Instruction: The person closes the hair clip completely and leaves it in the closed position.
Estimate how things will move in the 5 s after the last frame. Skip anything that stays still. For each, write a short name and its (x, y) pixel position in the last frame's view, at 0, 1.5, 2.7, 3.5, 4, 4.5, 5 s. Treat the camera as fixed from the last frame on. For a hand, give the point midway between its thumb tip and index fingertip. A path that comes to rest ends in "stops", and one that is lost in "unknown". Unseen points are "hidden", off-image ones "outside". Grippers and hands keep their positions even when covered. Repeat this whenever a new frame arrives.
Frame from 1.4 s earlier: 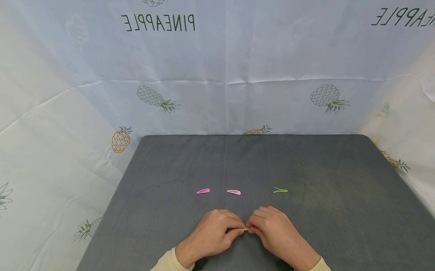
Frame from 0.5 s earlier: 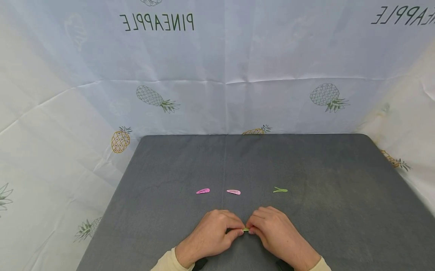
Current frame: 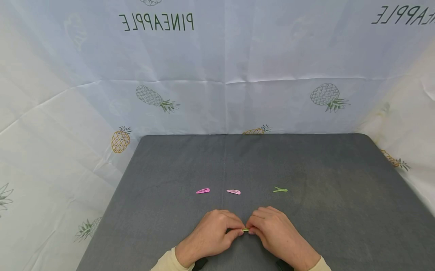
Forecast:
lime green snap hair clip: (246, 230) (246, 231) (245, 232) (245, 229) (246, 229) (253, 218) (257, 199)

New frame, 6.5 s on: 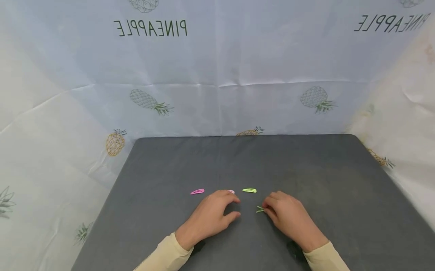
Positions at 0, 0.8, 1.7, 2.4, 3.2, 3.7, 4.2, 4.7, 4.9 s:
lime green snap hair clip: (263, 210) (245, 222) stops
left hand: (239, 211) (245, 226) stops
right hand: (265, 214) (247, 227) stops

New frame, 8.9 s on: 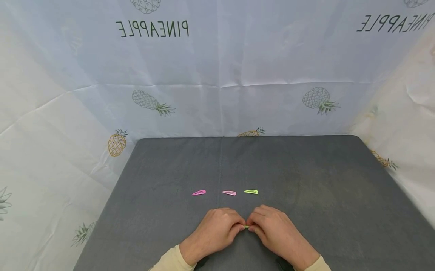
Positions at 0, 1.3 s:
lime green snap hair clip: (247, 227) (271, 195)
left hand: (246, 230) (233, 223)
right hand: (248, 233) (275, 199)

